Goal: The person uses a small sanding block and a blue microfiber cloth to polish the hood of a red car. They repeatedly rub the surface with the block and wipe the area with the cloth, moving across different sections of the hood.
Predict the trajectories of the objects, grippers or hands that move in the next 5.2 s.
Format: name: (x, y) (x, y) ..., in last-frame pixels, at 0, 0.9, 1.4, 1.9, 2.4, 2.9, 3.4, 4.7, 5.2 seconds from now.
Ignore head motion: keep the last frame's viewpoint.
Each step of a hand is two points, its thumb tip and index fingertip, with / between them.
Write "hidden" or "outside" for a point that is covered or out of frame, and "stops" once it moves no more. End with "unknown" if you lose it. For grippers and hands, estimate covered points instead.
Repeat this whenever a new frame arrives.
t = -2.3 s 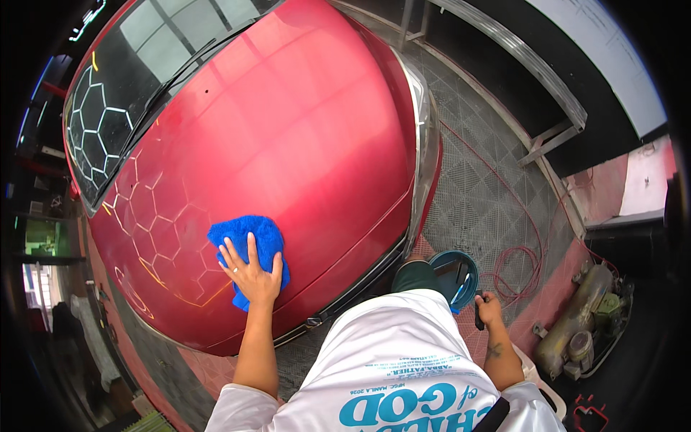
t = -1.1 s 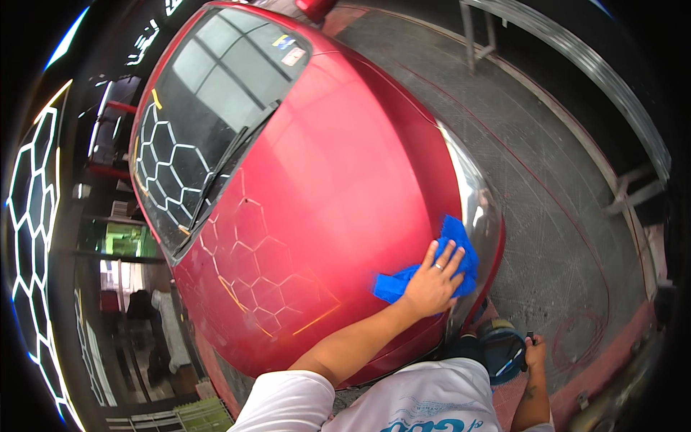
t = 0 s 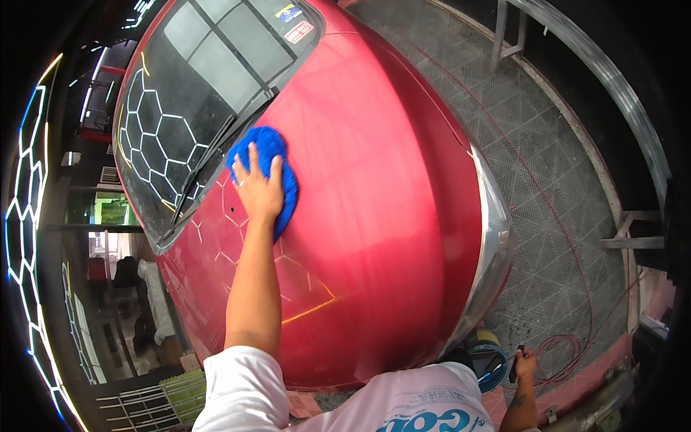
blue microfiber cloth: (267, 173) (251, 232) (251, 232) (251, 232) (276, 227) (424, 303) (393, 357) (290, 397) (296, 400)
small black sanding block: (516, 364) (524, 350) (524, 349) (526, 352) (530, 343) (543, 366) (513, 396) (494, 411) (498, 414)
left hand: (278, 159)/(249, 145) (375, 182)/(379, 148) (379, 190)/(380, 157) (330, 210)/(321, 193) (292, 198)/(267, 173) (447, 339)/(459, 314) (408, 375)/(420, 364) (287, 391)/(264, 371) (299, 394)/(276, 370)
right hand: (518, 351)/(520, 352) (525, 338)/(530, 337) (524, 336)/(529, 336) (525, 340)/(531, 340) (529, 329)/(534, 329) (544, 353)/(548, 353) (515, 384)/(520, 382) (494, 406)/(498, 404) (495, 410)/(503, 406)

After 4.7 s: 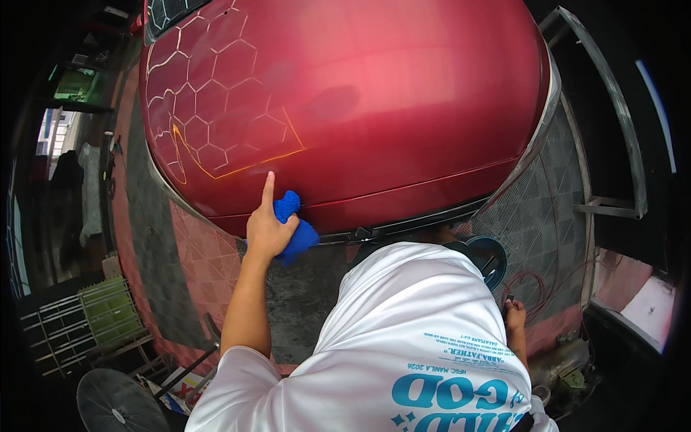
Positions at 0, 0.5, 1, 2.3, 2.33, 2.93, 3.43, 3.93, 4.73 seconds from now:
blue microfiber cloth: (292, 227) (306, 228) (364, 219) (471, 133) (469, 133) (461, 66) (427, 68) (417, 63) (430, 69)
small black sanding block: (506, 307) (508, 314) (503, 311) (478, 307) (479, 307) (476, 295) (472, 285) (450, 283) (527, 294)
left hand: (288, 218)/(264, 172) (311, 219)/(288, 169) (373, 206)/(332, 157) (496, 140)/(500, 101) (495, 142)/(499, 103) (458, 70)/(462, 30) (421, 100)/(428, 47) (421, 84)/(414, 37) (432, 94)/(433, 51)
right hand: (507, 300)/(508, 301) (507, 306)/(510, 306) (502, 305)/(505, 306) (485, 290)/(486, 292) (486, 289)/(487, 291) (482, 280)/(485, 286) (477, 276)/(476, 281) (461, 270)/(454, 275) (531, 290)/(531, 290)

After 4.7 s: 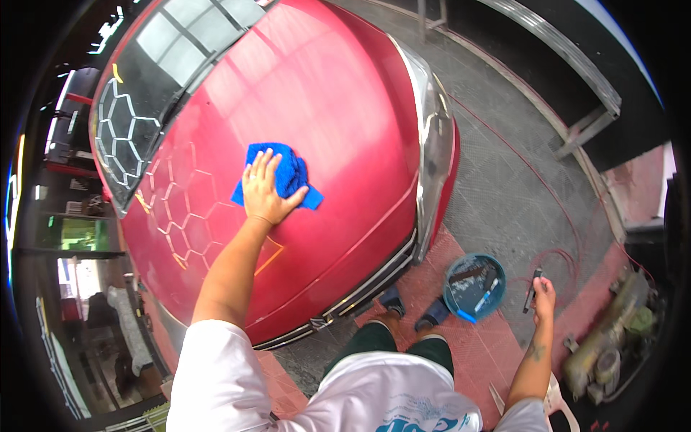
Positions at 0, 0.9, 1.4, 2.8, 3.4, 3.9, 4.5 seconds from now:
blue microfiber cloth: (278, 176) (259, 146) stops
small black sanding block: (532, 291) (494, 217) (388, 138) (384, 129) (382, 138) stops
left hand: (302, 188)/(277, 153) (283, 150)/(256, 130) stops
right hand: (533, 285)/(536, 284) (490, 201)/(504, 192) (379, 145)/(393, 123) (375, 145)/(383, 126) stops

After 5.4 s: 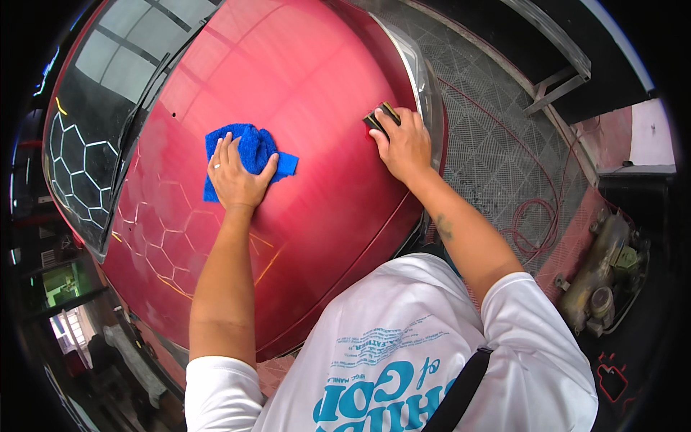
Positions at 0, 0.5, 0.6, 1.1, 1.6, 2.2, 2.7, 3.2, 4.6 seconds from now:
small black sanding block: (382, 121) (386, 134) (384, 119) (388, 138) (383, 120) (382, 121) (386, 134) (383, 120) (387, 121)

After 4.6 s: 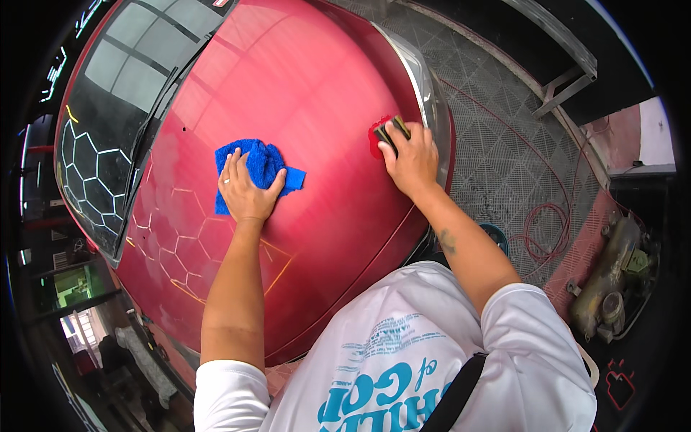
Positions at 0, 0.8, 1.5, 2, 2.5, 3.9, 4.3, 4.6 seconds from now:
small black sanding block: (392, 133) (386, 148) (388, 133) (375, 158) (375, 156) (381, 154) (376, 147) (377, 147)
right hand: (384, 150)/(389, 128) (378, 158)/(377, 135) (384, 146)/(383, 123) (374, 175)/(374, 147) (373, 172)/(375, 146) (381, 171)/(378, 144) (379, 169)/(379, 143) (376, 165)/(380, 138)

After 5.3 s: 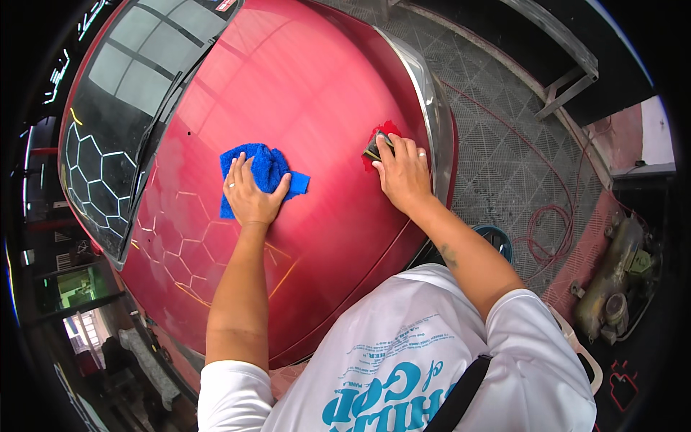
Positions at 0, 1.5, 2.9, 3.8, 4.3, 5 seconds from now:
small black sanding block: (379, 148) (373, 159) (378, 154) (383, 145) (378, 165) (375, 146)

